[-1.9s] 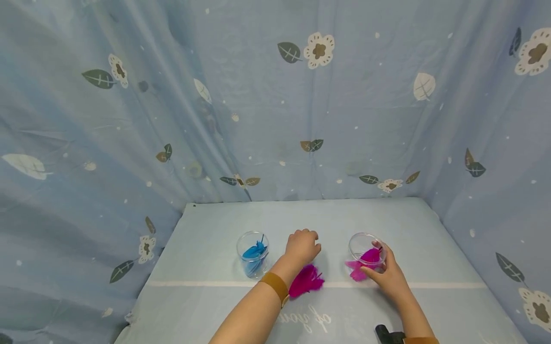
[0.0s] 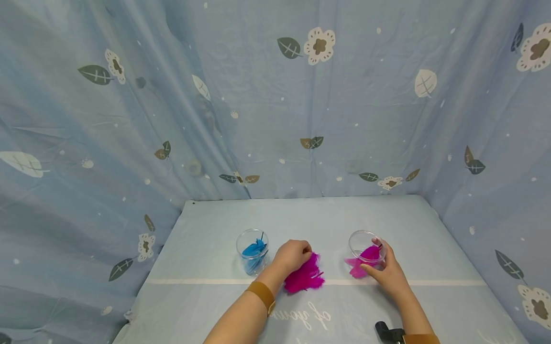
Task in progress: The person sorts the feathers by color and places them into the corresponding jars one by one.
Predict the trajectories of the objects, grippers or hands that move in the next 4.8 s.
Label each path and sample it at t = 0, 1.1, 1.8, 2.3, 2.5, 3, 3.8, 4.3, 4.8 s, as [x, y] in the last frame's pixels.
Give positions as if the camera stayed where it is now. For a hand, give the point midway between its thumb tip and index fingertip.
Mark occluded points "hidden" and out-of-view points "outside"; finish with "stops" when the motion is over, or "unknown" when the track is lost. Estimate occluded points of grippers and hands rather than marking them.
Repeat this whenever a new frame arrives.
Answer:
magenta feather: [308, 264] [327, 238] [356, 223] [366, 236] [364, 244] [368, 251] hidden hidden hidden
left hand: [309, 257] [329, 226] [357, 211] [366, 225] [365, 236] [363, 243] [306, 267] [303, 275] [303, 271]

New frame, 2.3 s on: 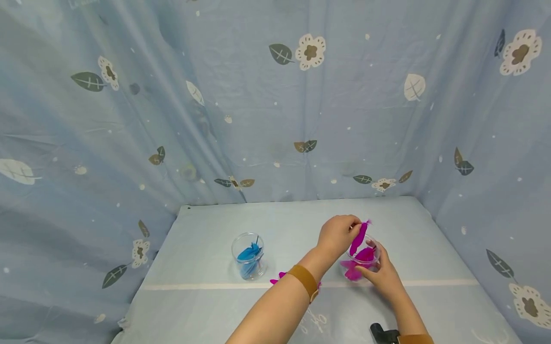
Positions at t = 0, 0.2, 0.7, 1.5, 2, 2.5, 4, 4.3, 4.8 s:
magenta feather: [359, 238] [358, 246] [362, 252] hidden hidden hidden hidden hidden hidden
left hand: [359, 227] [359, 237] [357, 244] [301, 269] [299, 278] [298, 274] [307, 272] stops

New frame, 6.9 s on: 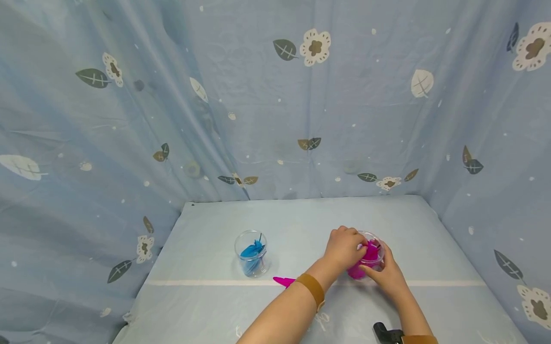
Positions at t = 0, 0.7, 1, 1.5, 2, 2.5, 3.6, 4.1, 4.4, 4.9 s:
magenta feather with long quill: hidden hidden hidden hidden hidden hidden [313, 263] [319, 254] [327, 245] [348, 233]
left hand: [365, 248] [360, 242] [363, 246] [331, 244] [311, 282] [308, 282] [312, 268] [319, 259] [327, 249] [348, 238]

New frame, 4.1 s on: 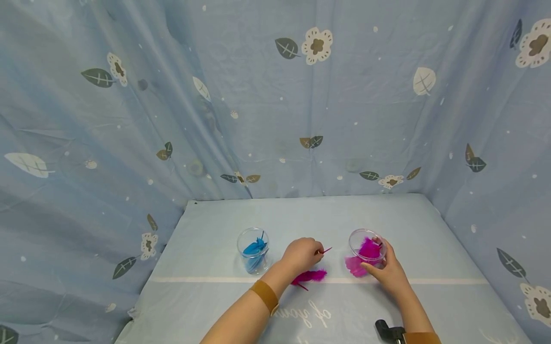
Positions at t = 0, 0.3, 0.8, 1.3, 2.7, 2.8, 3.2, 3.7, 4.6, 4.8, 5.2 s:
magenta feather with long quill: [321, 252] [328, 243] [349, 231] [365, 222] [371, 248] hidden hidden hidden hidden hidden hidden
fluffy magenta feather: [315, 275] [315, 275] [315, 275] [315, 275] [315, 275] [315, 275] [315, 275] [317, 275] [318, 271] [321, 264] [329, 253]
slim magenta feather: hidden hidden hidden hidden hidden hidden hidden hidden hidden [304, 275] [311, 264]
left hand: [320, 257] [329, 247] [350, 236] [366, 226] [365, 238] [359, 233] [325, 251] [307, 275] [308, 273] [311, 268] [319, 256]

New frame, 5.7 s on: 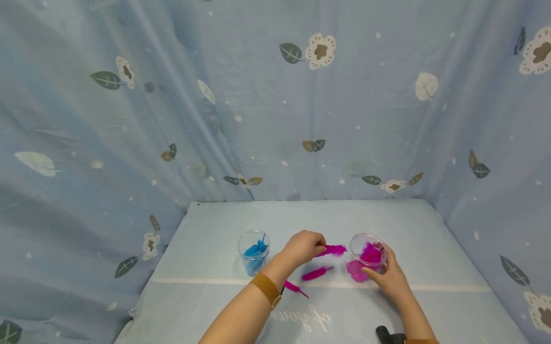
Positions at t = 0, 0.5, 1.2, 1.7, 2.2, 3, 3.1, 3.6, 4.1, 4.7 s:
fluffy magenta feather: [333, 250] [362, 226] [374, 229] [377, 251] [374, 254] hidden hidden hidden hidden hidden
slim magenta feather: [316, 273] [316, 273] [316, 273] [316, 273] [316, 273] [316, 273] [328, 270] [328, 267] [331, 258] [336, 247]
left hand: [324, 250] [349, 227] [367, 234] [367, 249] [365, 246] [323, 266] [324, 269] [321, 268] [321, 271] [331, 251]

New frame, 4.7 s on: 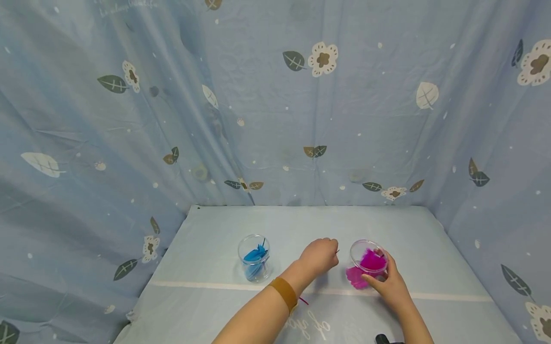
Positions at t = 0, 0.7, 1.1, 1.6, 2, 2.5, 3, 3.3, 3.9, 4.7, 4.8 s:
slim magenta feather: [337, 252] [364, 237] [369, 254] [373, 259] [375, 260] hidden hidden hidden hidden hidden hidden
slim magenta feather: [302, 300] [302, 300] [302, 300] [302, 300] [302, 300] [302, 300] [304, 303] [307, 298] [308, 295] [326, 259] [331, 255]
left hand: [331, 256] [363, 237] [367, 250] [366, 259] [366, 256] [325, 272] [301, 300] [301, 299] [301, 296] [321, 263] [324, 258]

